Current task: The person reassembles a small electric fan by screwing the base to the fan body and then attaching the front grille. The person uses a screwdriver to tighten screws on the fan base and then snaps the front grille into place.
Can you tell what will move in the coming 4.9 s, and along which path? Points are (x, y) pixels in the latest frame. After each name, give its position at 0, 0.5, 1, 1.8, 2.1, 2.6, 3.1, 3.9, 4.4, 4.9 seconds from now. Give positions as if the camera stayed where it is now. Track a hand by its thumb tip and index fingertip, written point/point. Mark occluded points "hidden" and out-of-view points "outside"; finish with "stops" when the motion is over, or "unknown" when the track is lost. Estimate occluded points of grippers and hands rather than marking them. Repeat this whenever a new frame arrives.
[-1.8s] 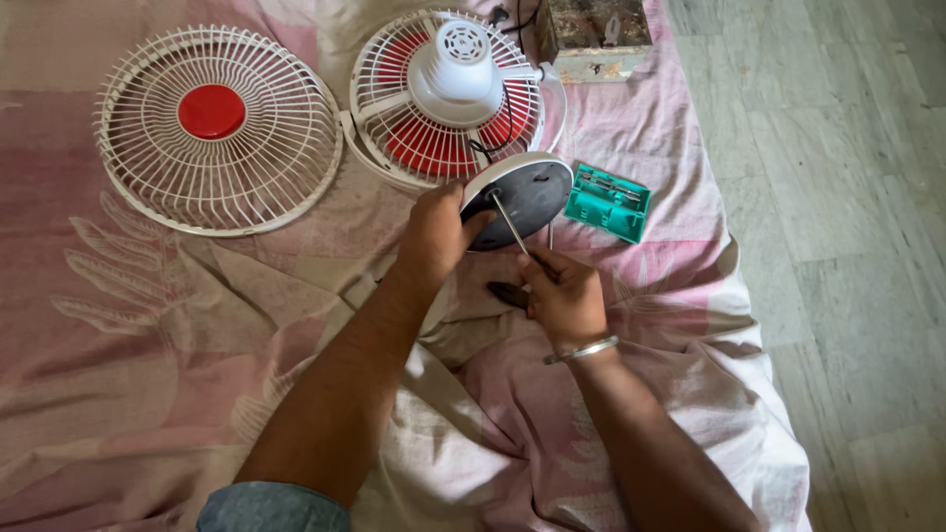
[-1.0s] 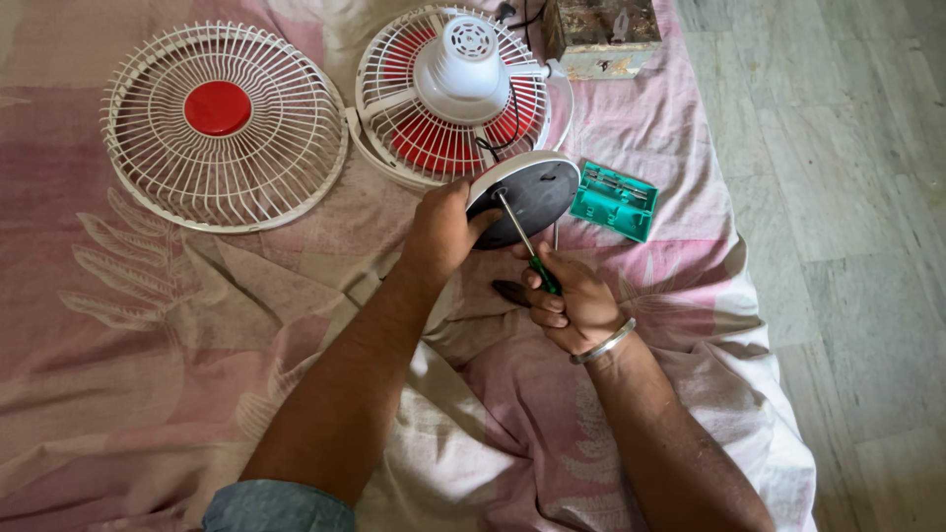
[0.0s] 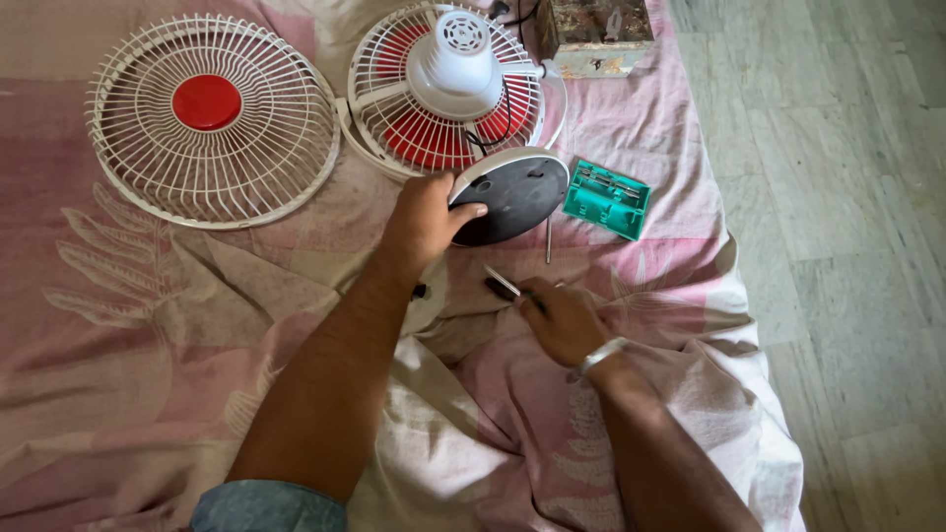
green-handled screwdriver: (517, 294) (505, 313) (505, 313) (505, 313) (505, 313) (505, 313) (505, 313) (505, 313) (536, 291) (606, 262)
round black and white fan base: (508, 198) (486, 199) (488, 200) (486, 203) (488, 203) (491, 204) (490, 203) (491, 203) (489, 202) (507, 206)
left hand: (485, 212)/(456, 197) (458, 210)/(432, 193) (461, 213)/(435, 196) (466, 218)/(443, 200) (466, 219)/(440, 201) (468, 220)/(442, 202) (469, 221)/(443, 202) (464, 219)/(440, 200) (463, 216)/(436, 197) (536, 220)/(556, 180)
right hand: (519, 302)/(521, 290) (443, 317)/(420, 288) (445, 293)/(438, 279) (539, 184)/(543, 177) (540, 182)/(543, 180) (540, 182)/(541, 177) (536, 183)/(548, 185) (503, 271)/(518, 266) (539, 306)/(546, 300) (601, 274)/(607, 261)

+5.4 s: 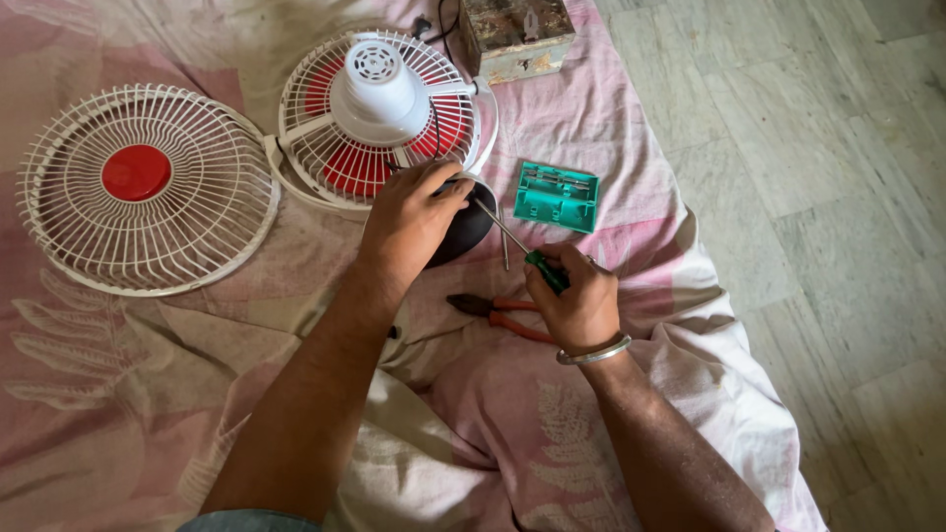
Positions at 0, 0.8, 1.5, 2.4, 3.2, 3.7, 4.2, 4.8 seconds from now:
green-handled screwdriver: (523, 248) (509, 246) stops
left hand: (464, 207)/(467, 184) (462, 205)/(465, 180) (448, 197)/(462, 174) (467, 203)/(468, 177) (463, 203)/(468, 178) (463, 203)/(469, 180) (464, 202)/(469, 179) (458, 209)/(467, 153)
right hand: (531, 267)/(543, 253) (515, 261)/(524, 253) (510, 265)/(516, 254) (513, 266)/(521, 250) (510, 266)/(516, 255) (510, 265)/(522, 254) (515, 257)/(506, 263) (512, 266)/(517, 261)

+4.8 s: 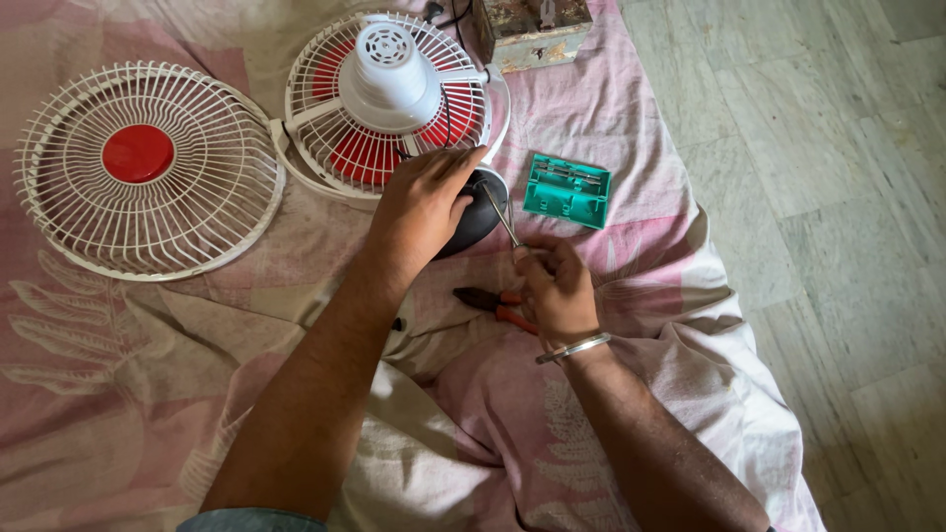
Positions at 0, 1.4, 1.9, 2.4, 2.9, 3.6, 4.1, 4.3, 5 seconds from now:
green-handled screwdriver: (516, 244) (514, 241) (520, 238) (523, 236) (522, 231) (531, 227) (528, 229) (528, 235) (536, 227)
left hand: (470, 200)/(482, 143) (515, 219)/(521, 233) (513, 212)/(525, 224) (516, 213)/(530, 222) (531, 214)/(535, 233) (449, 202)/(454, 154) stops
right hand: (523, 260)/(528, 254) (522, 271)/(535, 266) (526, 267)/(540, 258) (535, 259)/(544, 251) (531, 259)/(541, 247) (539, 239)/(553, 246) (530, 240)/(547, 247) (522, 247)/(541, 229) (537, 244)/(555, 238)

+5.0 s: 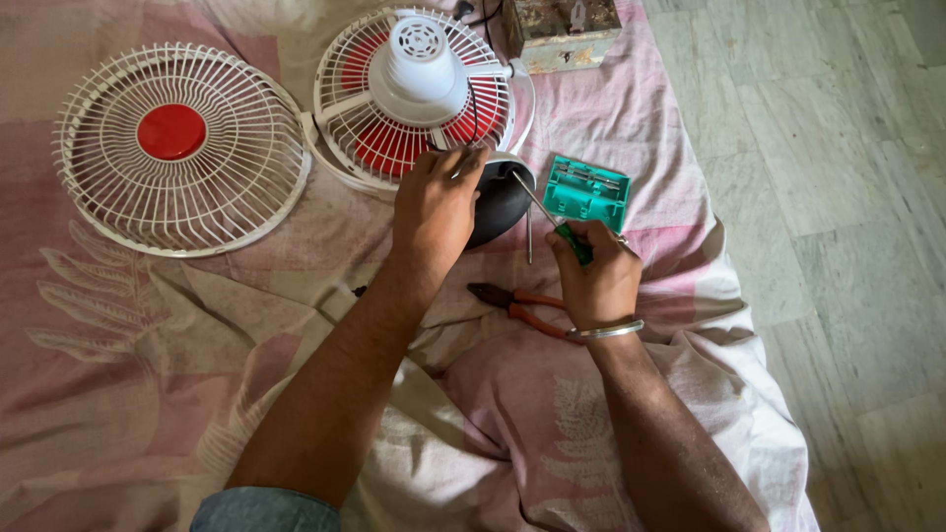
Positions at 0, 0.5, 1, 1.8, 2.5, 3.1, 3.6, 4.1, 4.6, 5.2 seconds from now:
green-handled screwdriver: (556, 223) (556, 224) (553, 224) (547, 226) (544, 228) (542, 225) (540, 222) (537, 225) (542, 247) (579, 232)
left hand: (469, 191)/(483, 145) (469, 191)/(484, 147) (471, 184)/(485, 144) (471, 187)/(482, 144) (471, 193)/(482, 149) (471, 191)/(487, 149) (466, 191)/(485, 150) (468, 192)/(485, 152) (473, 201)/(484, 154) (459, 194)/(464, 156)
right hand: (556, 241)/(574, 235) (559, 241)/(576, 232) (554, 240)/(568, 228) (543, 234)/(547, 232) (539, 235)/(552, 218) (540, 235)/(544, 226) (536, 229)/(539, 222) (537, 227)/(538, 210) (540, 225)/(527, 229) (582, 254)/(579, 222)

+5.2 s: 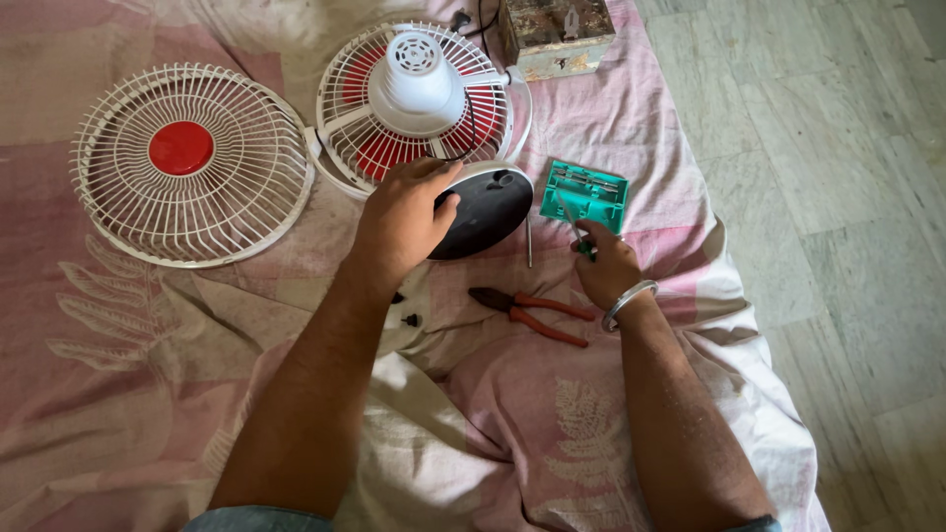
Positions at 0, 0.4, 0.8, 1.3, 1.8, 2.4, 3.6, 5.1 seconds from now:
green-handled screwdriver: (578, 233) (567, 247) (561, 256) (559, 257) (547, 246) (547, 246) (547, 246) hidden
small black rubber foot: hidden hidden (391, 279) (394, 279) (498, 281) (539, 219) (535, 205) (535, 206)
left hand: (454, 199)/(458, 162) (461, 197)/(457, 154) (393, 219)/(377, 242) (411, 300)/(402, 284) (490, 279)/(483, 297) (468, 218)/(437, 142) (459, 230)/(431, 188) (457, 232)/(433, 189)
right hand: (582, 255)/(579, 224) (571, 260)/(565, 233) (569, 273)/(559, 248) (537, 267)/(548, 240) (508, 290)/(497, 275) (544, 220)/(544, 212) (540, 213)/(541, 201) (536, 206)/(546, 208)

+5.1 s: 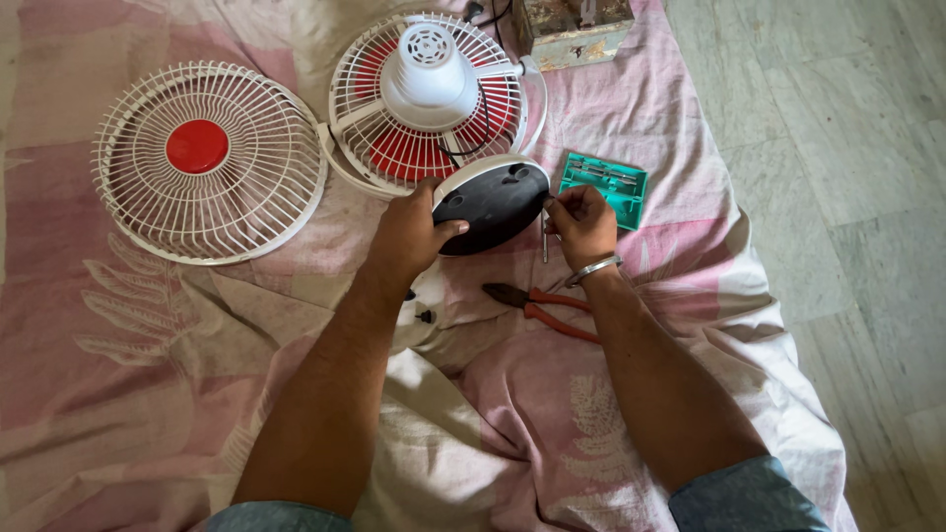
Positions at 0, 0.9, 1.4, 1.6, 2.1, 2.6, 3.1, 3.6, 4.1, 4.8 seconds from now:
green-handled screwdriver: hidden (570, 254) (597, 262) (603, 258) (587, 252) stops
right hand: (548, 201)/(558, 202) (568, 253)/(582, 238) (596, 267)/(611, 267) (611, 272)/(617, 271) (591, 265)/(598, 263) (590, 263)/(598, 262) (589, 261)/(596, 252) (592, 250)/(605, 248) (582, 258)/(604, 245) (587, 249)/(596, 248)

